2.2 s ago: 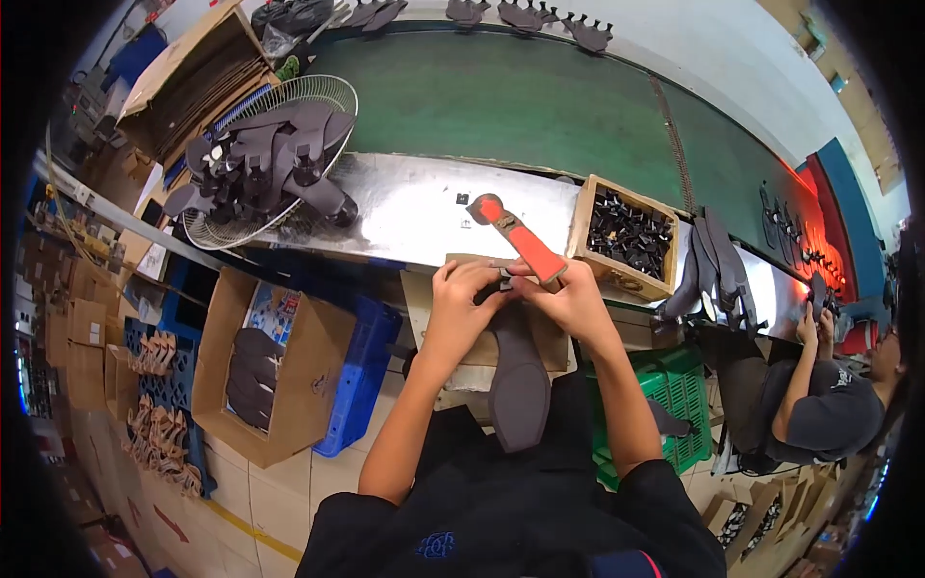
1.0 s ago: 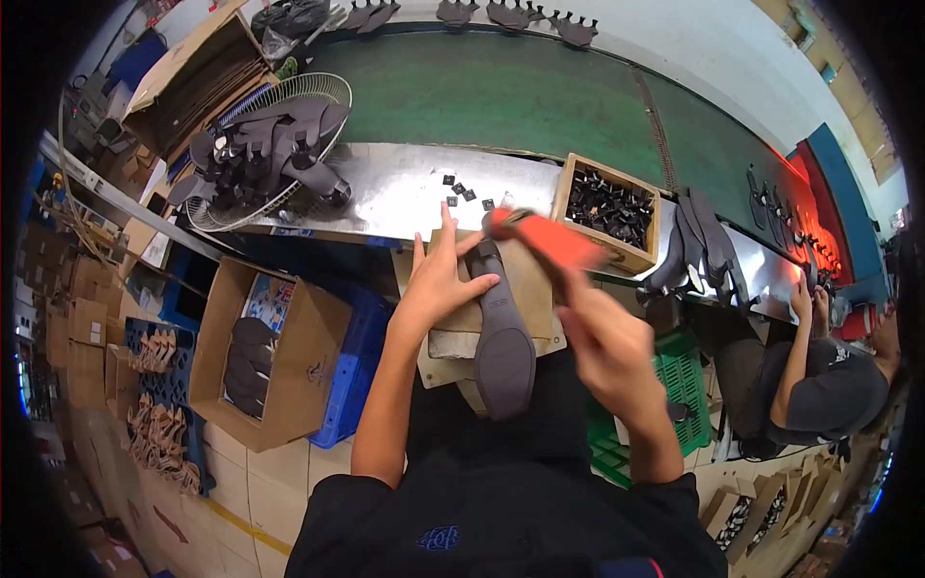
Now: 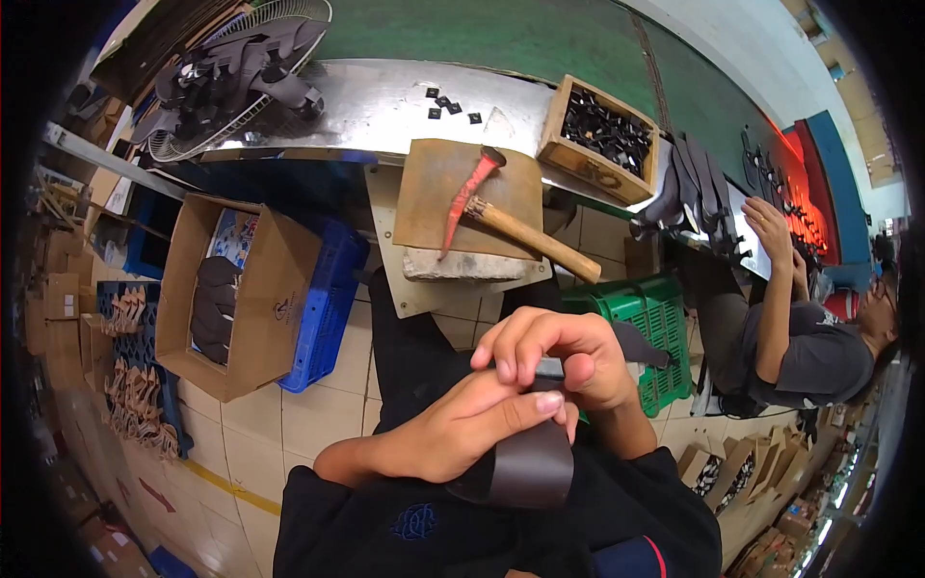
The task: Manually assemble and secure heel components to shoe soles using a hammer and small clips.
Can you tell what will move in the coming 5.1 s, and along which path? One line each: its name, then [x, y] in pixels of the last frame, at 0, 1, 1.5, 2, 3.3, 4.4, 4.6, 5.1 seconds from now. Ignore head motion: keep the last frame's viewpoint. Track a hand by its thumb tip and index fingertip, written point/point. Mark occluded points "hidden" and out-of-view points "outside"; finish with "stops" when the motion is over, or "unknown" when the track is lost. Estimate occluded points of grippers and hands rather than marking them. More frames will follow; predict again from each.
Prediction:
red-headed hammer with wooden handle: [499, 218] [499, 218] [499, 218] [499, 218] [634, 342] [749, 245] [706, 221] [615, 146]
dark grey heeled shoe sole: [526, 455] [316, 17] stops
dark grey heeled shoe sole: [665, 198] [665, 198] [665, 198] [667, 121] [495, 236] [495, 236] [495, 236] [499, 250]
small black heel tip: hidden hidden hidden hidden hidden [616, 256] [586, 248] [533, 194]
left hand: [558, 397]/[571, 423] [317, 32]/[264, 14] [638, 226]/[640, 198] [647, 56]/[661, 34] [569, 105]/[579, 94] [598, 264]/[603, 230] [574, 256]/[599, 205] [525, 218]/[509, 151]
right hand: [586, 373]/[512, 374] [691, 238]/[700, 227] [761, 177]/[756, 170] [685, 206]/[699, 194] [594, 361]/[589, 359] [610, 282]/[617, 247] [585, 263]/[595, 235] [544, 201]/[550, 194]

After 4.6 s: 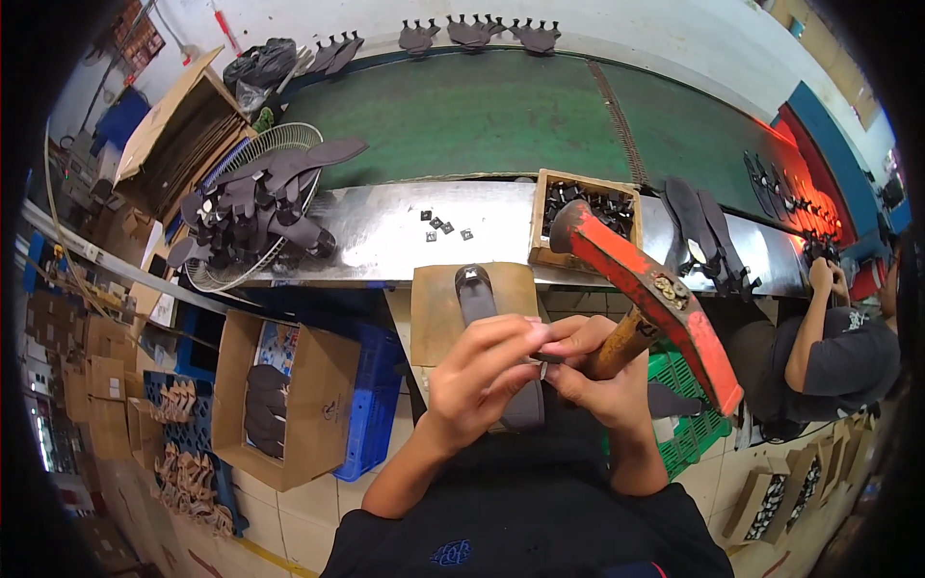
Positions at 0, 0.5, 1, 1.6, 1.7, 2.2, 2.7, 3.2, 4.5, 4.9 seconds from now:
red-headed hammer with wooden handle: [643, 318] [575, 260] [504, 246] [502, 236] [496, 235] [485, 255] [501, 265] [589, 263] [501, 339] [501, 339]
dark grey heeled shoe sole: [491, 332] [499, 354] [515, 365] [523, 363] [524, 362] [521, 359] [513, 355] [513, 354] [480, 474] [237, 146]
small black heel tip: [545, 361] [511, 309] [484, 281] [489, 280] [487, 280] [483, 279] [480, 278] [477, 277] hidden hidden
left hand: [539, 368]/[543, 330] [510, 329]/[484, 275] [482, 298]/[479, 277] [483, 296]/[481, 275] [482, 295]/[480, 275] [487, 285]/[482, 270] [487, 288]/[487, 269] [486, 310]/[450, 243] [458, 404]/[478, 406] [177, 204]/[156, 227]
right hand: [549, 372]/[554, 348] [520, 315]/[527, 304] [495, 280]/[500, 270] [506, 273]/[498, 261] [501, 271]/[494, 259] [497, 281]/[494, 265] [531, 322]/[518, 268] [549, 342]/[523, 291] [534, 406]/[523, 373] [754, 290]/[753, 291]

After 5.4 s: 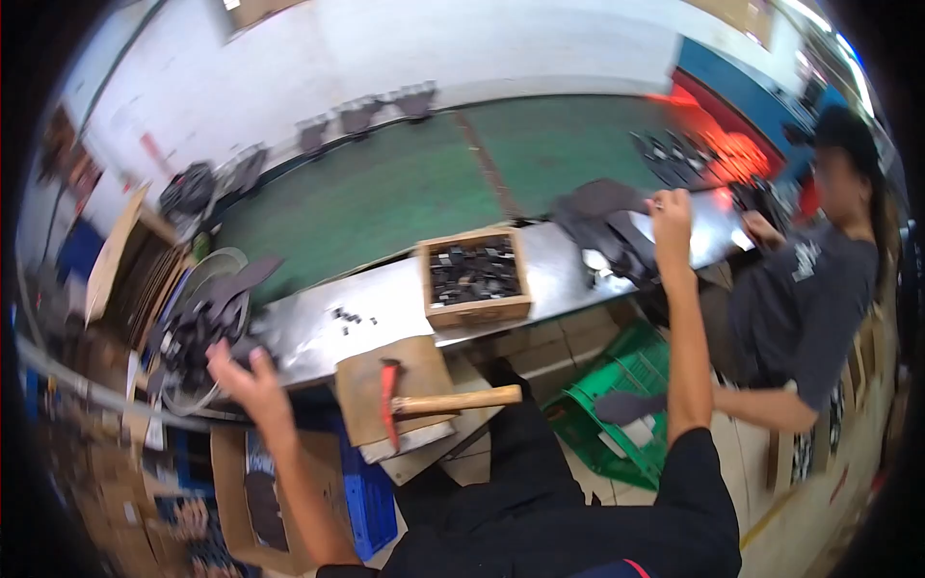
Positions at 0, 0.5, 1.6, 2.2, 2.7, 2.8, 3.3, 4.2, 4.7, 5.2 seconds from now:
red-headed hammer with wooden handle: [426, 405] [426, 405] [539, 349] [446, 286] [409, 287] [394, 294] [394, 338] [392, 365] [386, 362] [393, 365]
dark grey heeled shoe sole: [607, 199] [394, 420] [391, 402] [391, 402] [399, 406] [407, 407] [440, 429] [437, 429] [437, 431] [432, 514]
small black heel tip: hidden hidden hidden [386, 290] [384, 333] [381, 332] [391, 363] [391, 367] [391, 369] [407, 447]
left hand: [261, 347]/[229, 334] [407, 458]/[393, 388] [381, 320]/[373, 318] [390, 309]/[379, 306] [376, 342]/[357, 326] [378, 345]/[365, 332] [398, 377]/[387, 362] [396, 377]/[396, 361] [404, 392]/[345, 343] [413, 465]/[418, 452]
right hand: [648, 209]/[655, 203] [419, 414]/[417, 334] [511, 361]/[515, 377] [429, 313]/[423, 307] [396, 341]/[398, 331] [389, 339]/[391, 330] [404, 365]/[401, 353] [426, 413]/[400, 370] [437, 413]/[403, 376] [441, 398]/[408, 367]

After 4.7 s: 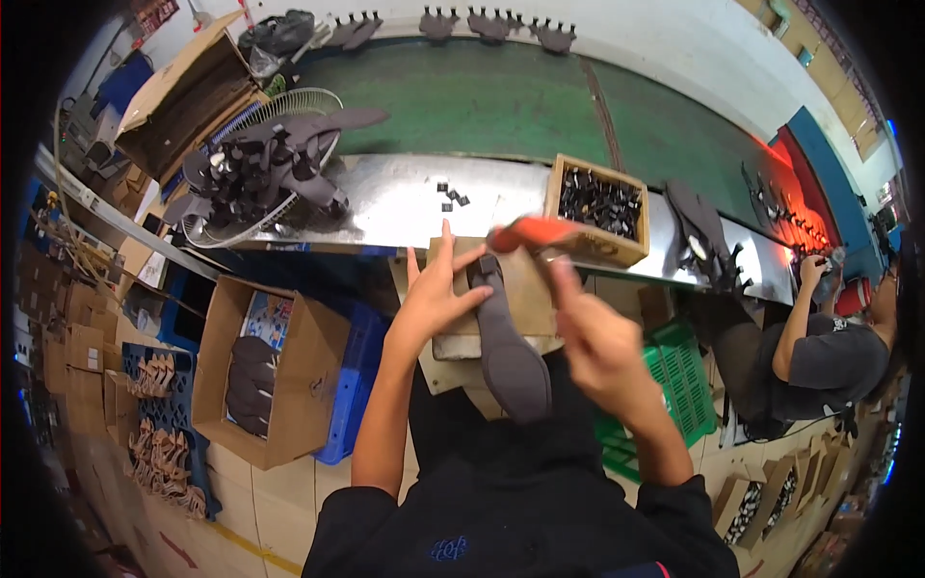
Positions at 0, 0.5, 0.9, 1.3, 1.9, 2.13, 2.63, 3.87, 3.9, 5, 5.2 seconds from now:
red-headed hammer with wooden handle: [543, 249] [524, 257] [516, 305] [516, 305] [516, 305] [516, 305] [516, 305] [684, 414] [691, 414] [715, 318] [710, 305]
dark grey heeled shoe sole: [509, 347] [521, 440] [529, 505] [537, 552] [369, 255] [281, 117] stops
dark grey heeled shoe sole: hidden hidden hidden hidden [719, 235] [719, 235] [742, 230] [505, 333] stops
small black heel tip: [487, 263] [513, 354] [554, 441] [602, 510] hidden hidden hidden hidden hidden hidden hidden
small black heel tip: hidden hidden hidden hidden hidden hidden hidden hidden hidden [621, 227] [608, 313]
left hand: [492, 293]/[444, 218] [518, 376]/[520, 363] [552, 470]/[573, 470] [576, 537]/[591, 534] [267, 227]/[285, 218] [185, 169]/[166, 182] [261, 177]/[222, 164] [519, 246]/[504, 216] [539, 234]/[536, 209] [618, 235]/[617, 212] [595, 318]/[598, 309]
right hand: [567, 325]/[565, 271] [555, 311]/[545, 265] [560, 460]/[540, 425] [597, 517]/[576, 497] [659, 319]/[660, 303] [736, 276]/[741, 277] [758, 250]/[763, 252] [654, 401]/[649, 407] [662, 402]/[654, 413] [677, 313]/[667, 295] [653, 312]/[638, 283]

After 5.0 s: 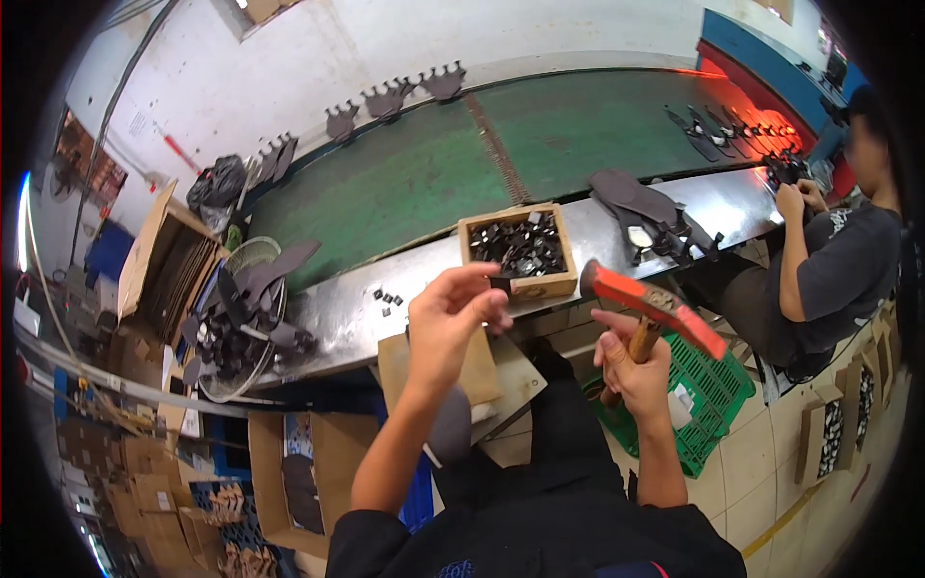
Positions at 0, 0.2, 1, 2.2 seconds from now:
red-headed hammer with wooden handle: [649, 321] [594, 337] [492, 343] [433, 325]
dark grey heeled shoe sole: [448, 412] [448, 412] [448, 412] [475, 413]
small black heel tip: [500, 285] [466, 397] hidden [425, 343]
left hand: [498, 294]/[492, 271] [461, 402]/[449, 400] [445, 409]/[433, 386] [433, 356]/[421, 347]
right hand: [603, 334]/[592, 316] [532, 369]/[517, 342] [459, 406]/[457, 390] [438, 344]/[434, 334]

